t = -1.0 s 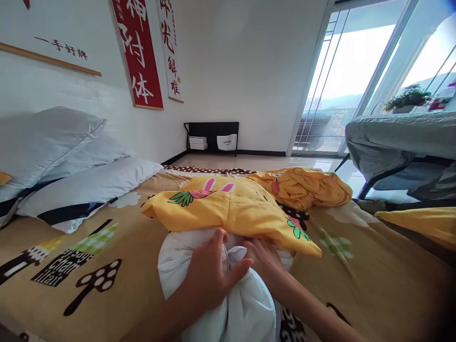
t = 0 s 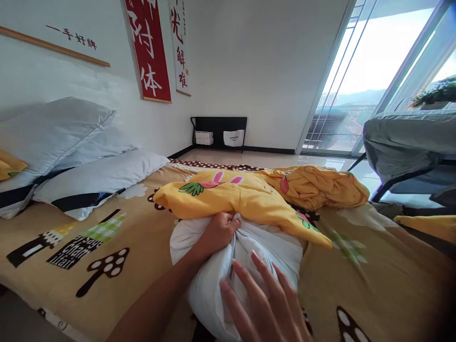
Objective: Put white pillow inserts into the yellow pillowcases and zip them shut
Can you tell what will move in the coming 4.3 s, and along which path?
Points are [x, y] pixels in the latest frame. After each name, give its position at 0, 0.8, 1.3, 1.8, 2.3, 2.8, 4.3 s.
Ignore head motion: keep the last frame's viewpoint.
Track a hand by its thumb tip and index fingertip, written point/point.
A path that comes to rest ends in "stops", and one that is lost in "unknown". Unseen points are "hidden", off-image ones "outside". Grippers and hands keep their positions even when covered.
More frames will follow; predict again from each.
white pillow insert: [235, 266] [239, 266] [240, 263] [238, 264] [239, 261] [240, 259] [249, 238]
yellow pillowcase with rabbit and carrot print: [239, 198] [239, 198] [239, 198] [236, 201] [238, 197] [248, 198] [241, 187]
left hand: [242, 219]/[237, 231] [184, 226]/[191, 220] [208, 227]/[216, 227] [211, 234]/[218, 239] [208, 216]/[211, 206] [204, 210]/[204, 208] [194, 213]/[193, 215]

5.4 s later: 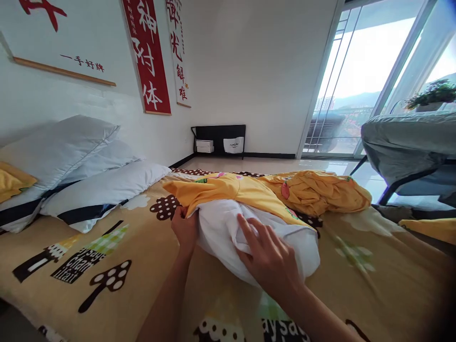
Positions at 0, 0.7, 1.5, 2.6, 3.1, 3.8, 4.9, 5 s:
white pillow insert: [249, 239] [237, 247] [245, 258] [241, 264] [234, 260] [237, 260] [226, 231] [222, 229]
yellow pillowcase with rabbit and carrot print: [232, 193] [229, 198] [231, 204] [222, 201] [221, 201] [220, 199] [221, 185] [219, 184]
left hand: [196, 209]/[190, 217] [187, 236]/[186, 239] [189, 240]/[194, 240] [263, 211]/[267, 202] [251, 222]/[253, 215] [230, 206]/[231, 204] [217, 216]/[225, 214] [212, 207]/[216, 208]
right hand: [242, 240]/[237, 217] [216, 236]/[205, 226] [226, 285]/[213, 260] [275, 266]/[267, 251] [271, 261]/[270, 243] [266, 290]/[277, 269] [235, 207]/[228, 202] [238, 216]/[230, 212]

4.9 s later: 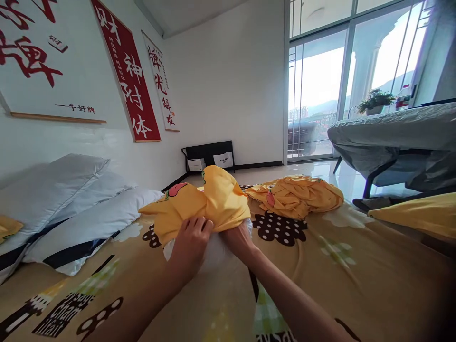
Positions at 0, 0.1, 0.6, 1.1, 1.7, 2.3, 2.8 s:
white pillow insert: [212, 247] [208, 246] [224, 223] [207, 226] [188, 228] [175, 293] [206, 259]
yellow pillowcase with rabbit and carrot print: [203, 204] [201, 203] [192, 183] [158, 186] [153, 200] [155, 192] [250, 252]
left hand: [200, 234]/[208, 231] [196, 226]/[201, 226] [200, 210]/[205, 233] [174, 202]/[167, 228] [173, 200]/[172, 204] unknown
right hand: [218, 223]/[213, 219] [221, 231]/[215, 228] [194, 240]/[192, 218] unknown

